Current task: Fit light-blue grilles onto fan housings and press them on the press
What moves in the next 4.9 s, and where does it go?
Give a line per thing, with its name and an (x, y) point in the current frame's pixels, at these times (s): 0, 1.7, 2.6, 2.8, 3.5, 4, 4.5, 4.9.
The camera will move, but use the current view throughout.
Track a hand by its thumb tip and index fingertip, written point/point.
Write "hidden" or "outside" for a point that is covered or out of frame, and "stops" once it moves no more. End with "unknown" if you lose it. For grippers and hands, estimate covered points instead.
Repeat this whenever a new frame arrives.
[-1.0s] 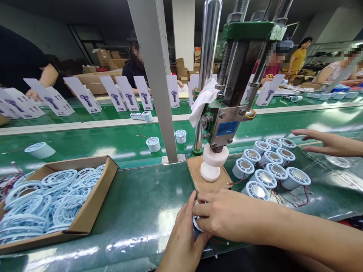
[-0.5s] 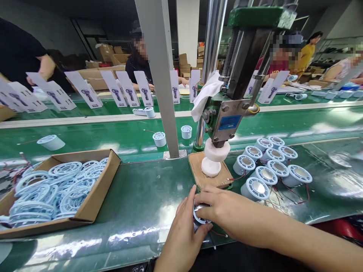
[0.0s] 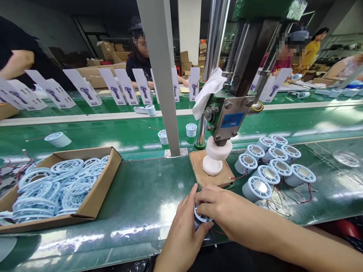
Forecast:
right hand: (214, 220)/(202, 223) (202, 180)/(215, 204) (200, 217)/(193, 207) (206, 221)/(193, 208) (221, 220)/(197, 207) (216, 222)/(188, 202) (218, 218)/(192, 204) (216, 216)/(203, 212)

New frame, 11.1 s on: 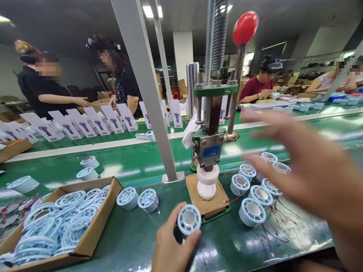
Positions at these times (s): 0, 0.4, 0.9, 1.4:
light-blue fan housing with grille: (188, 222) (206, 188) (205, 189) (206, 191)
press lever with red knob: (245, 29) (237, 33) (282, 14) outside
left hand: (194, 229)/(187, 206) (214, 186)/(208, 171) (211, 192)/(198, 165) (213, 195)/(206, 173)
right hand: (245, 155)/(238, 118) (272, 12)/(230, 48) outside/(250, 35) (351, 32)/(309, 26)

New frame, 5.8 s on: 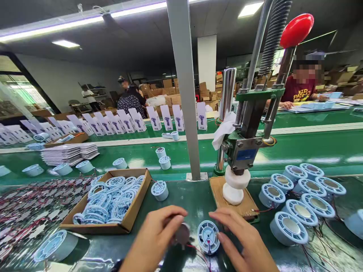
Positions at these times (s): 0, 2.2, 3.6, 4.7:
metal disc with wires: (182, 233) (207, 237) (209, 239) (209, 239)
left hand: (195, 219)/(197, 221) (200, 257)/(189, 220) (212, 254)/(196, 213) (212, 253)/(195, 212)
right hand: (216, 237)/(204, 218) (213, 239)/(205, 244) (215, 247)/(206, 246) (214, 248)/(206, 244)

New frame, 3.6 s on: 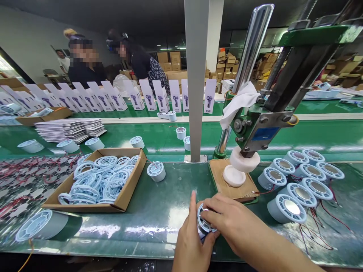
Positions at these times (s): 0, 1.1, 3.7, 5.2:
light-blue fan housing: (206, 221) (206, 221) (193, 214) (212, 204)
metal disc with wires: (207, 218) (207, 217) (195, 214) (216, 201)
light-blue fan housing with grille: hidden hidden (228, 228) (317, 207)
left hand: (209, 230)/(193, 193) (209, 230)/(193, 192) (185, 220)/(195, 215) (222, 211)/(213, 187)
right hand: (213, 225)/(204, 225) (212, 226)/(204, 222) (230, 237)/(219, 219) (282, 193)/(268, 157)

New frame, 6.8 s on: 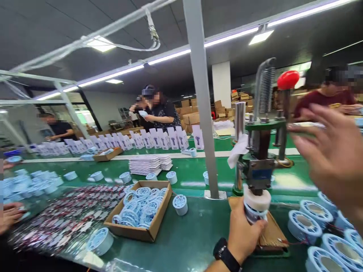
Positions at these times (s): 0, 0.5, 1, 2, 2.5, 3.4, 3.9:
light-blue fan housing: (256, 212) (322, 239) outside outside hidden hidden hidden
light-blue fan housing: (207, 178) (207, 178) (207, 178) (196, 171) (192, 169) (168, 225) (175, 219)
light-blue fan housing: hidden hidden (280, 168) (276, 169) hidden hidden (198, 231)
right hand: (296, 141)/(310, 110) (225, 219)/(233, 194) outside (267, 166)/(269, 161) unknown

